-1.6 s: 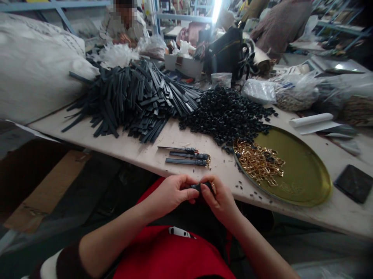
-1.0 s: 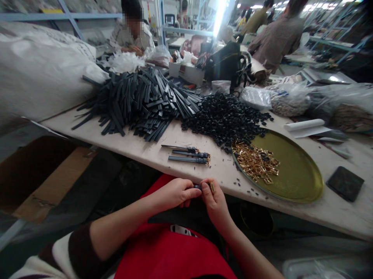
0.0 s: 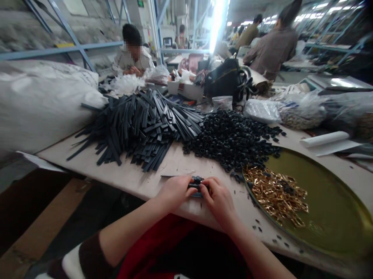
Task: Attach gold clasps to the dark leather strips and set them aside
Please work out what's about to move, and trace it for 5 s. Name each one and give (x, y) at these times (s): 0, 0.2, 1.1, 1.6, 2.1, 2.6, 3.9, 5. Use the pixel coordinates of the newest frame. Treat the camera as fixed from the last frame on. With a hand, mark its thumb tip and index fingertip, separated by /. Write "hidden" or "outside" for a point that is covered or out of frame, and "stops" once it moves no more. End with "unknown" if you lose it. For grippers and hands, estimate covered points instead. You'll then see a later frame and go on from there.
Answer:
dark leather strip with gold clasp: (195, 184) (186, 176) (181, 179) stops
dark leather strip: hidden hidden (197, 206) (185, 226) (180, 205) (181, 207) (168, 248) (208, 233)
small black leather loop: hidden hidden hidden hidden hidden (216, 172) (207, 217) (211, 230)
left hand: (198, 192)/(196, 190) (177, 163)/(176, 163) (182, 209)/(188, 200) (192, 201)/(196, 198) (184, 185)/(188, 183) (176, 192)/(173, 184) (202, 224)/(199, 232) (205, 256)/(216, 226)
right hand: (203, 188)/(201, 187) (200, 180)/(198, 180) (211, 201)/(208, 195) (214, 163)/(213, 161) (212, 164)/(211, 163) (215, 175)/(216, 175) (207, 222)/(208, 213) (262, 183)/(263, 183)

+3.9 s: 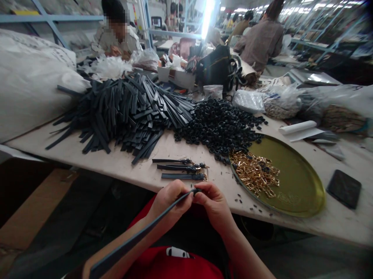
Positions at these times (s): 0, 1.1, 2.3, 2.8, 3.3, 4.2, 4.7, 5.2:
dark leather strip: (160, 218) (196, 204) (196, 172) (194, 189) (199, 197) (199, 204) (197, 190) (193, 177)
gold clasp: hidden hidden (201, 178) (197, 187) (193, 201) (191, 203) (192, 189) hidden
small black leather loop: (195, 191) (199, 201) hidden hidden hidden hidden hidden hidden
left hand: (190, 196)/(188, 203) (193, 222)/(203, 199) (201, 175)/(199, 179) (198, 190)/(197, 199) (197, 205)/(193, 211) (197, 209)/(192, 216) (198, 193)/(195, 188) (194, 180)/(193, 186)
right hand: (195, 195)/(196, 188) (243, 164)/(245, 164) (202, 180)/(200, 175) (201, 185)/(200, 185) (201, 199)/(199, 205) (200, 207)/(200, 206) (208, 184)/(200, 194) (215, 158)/(214, 161)

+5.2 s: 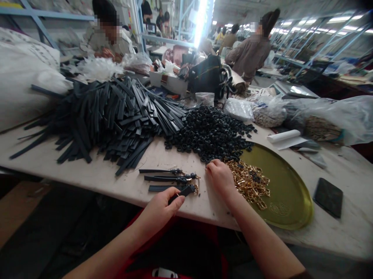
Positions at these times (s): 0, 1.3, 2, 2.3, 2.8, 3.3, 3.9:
dark leather strip: (183, 193) (188, 218) (185, 205) (180, 217) (179, 245) (183, 254) (181, 252)
gold clasp: hidden (183, 217) (177, 206) hidden hidden hidden hidden
left hand: (184, 197)/(183, 203) (190, 226)/(189, 231) (179, 208)/(172, 209) (182, 219)/(173, 218) (183, 250)/(180, 241) (183, 262)/(180, 254) (179, 253)/(178, 259)
right hand: (206, 169)/(206, 172) (193, 209)/(191, 213) (193, 200)/(184, 202) (184, 218)/(181, 220) (182, 243)/(186, 227) (187, 254)/(186, 255) (187, 249)/(186, 250)

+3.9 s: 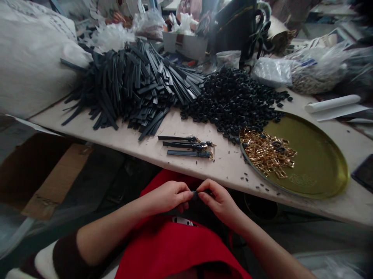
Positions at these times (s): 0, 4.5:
left hand: (193, 195)/(192, 200) (179, 158)/(184, 158)
right hand: (200, 194)/(199, 194) (184, 133)/(177, 136)

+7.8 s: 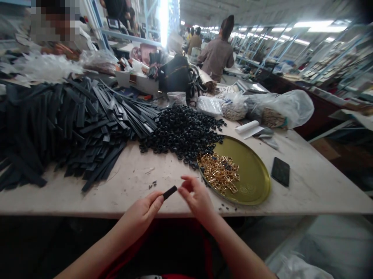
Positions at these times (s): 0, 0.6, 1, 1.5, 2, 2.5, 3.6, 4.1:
dark leather strip: (168, 193) (174, 179) (175, 182) (160, 196) (160, 199) (164, 204) (168, 220) (169, 210)
gold clasp: hidden (213, 158) (181, 195) (168, 206) (166, 203) (169, 198) (164, 220) (163, 215)
left hand: (164, 199)/(169, 200) (172, 183)/(172, 192) (179, 190)/(177, 196) (164, 205)/(167, 205) (162, 206)/(166, 205) (161, 207)/(164, 216) (165, 224)/(162, 231) (165, 220)/(162, 225)
right hand: (181, 188)/(181, 179) (211, 159)/(212, 165) (183, 189)/(182, 196) (167, 217)/(163, 200) (163, 210)/(165, 208) (170, 199)/(168, 197) (168, 223)/(168, 222) (171, 208)/(170, 210)

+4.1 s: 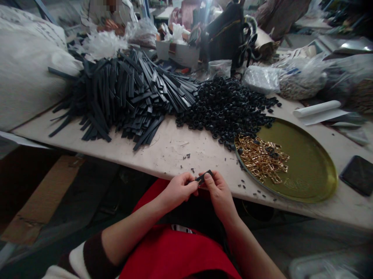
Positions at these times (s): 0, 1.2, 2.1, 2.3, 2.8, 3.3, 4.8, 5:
dark leather strip: (203, 177) (204, 184) (202, 171) (202, 162) (200, 150) (201, 172) (203, 171) (198, 179)
gold clasp: (197, 180) (194, 186) (195, 168) hidden hidden hidden (190, 170) (190, 174)
small black leather loop: hidden hidden hidden hidden (213, 149) (204, 171) (199, 172) (198, 179)
left hand: (198, 184)/(195, 187) (197, 188)/(195, 195) (203, 173)/(197, 169) (202, 164)/(201, 170) (199, 153)/(198, 159) (201, 174)/(200, 181) (197, 172)/(192, 167) (195, 177)/(190, 175)
right hand: (206, 175)/(203, 178) (200, 188)/(201, 190) (208, 178)/(200, 178) (225, 144)/(223, 147) (214, 147)/(211, 155) (207, 169)/(197, 164) (209, 163)/(204, 172) (199, 176)/(195, 180)

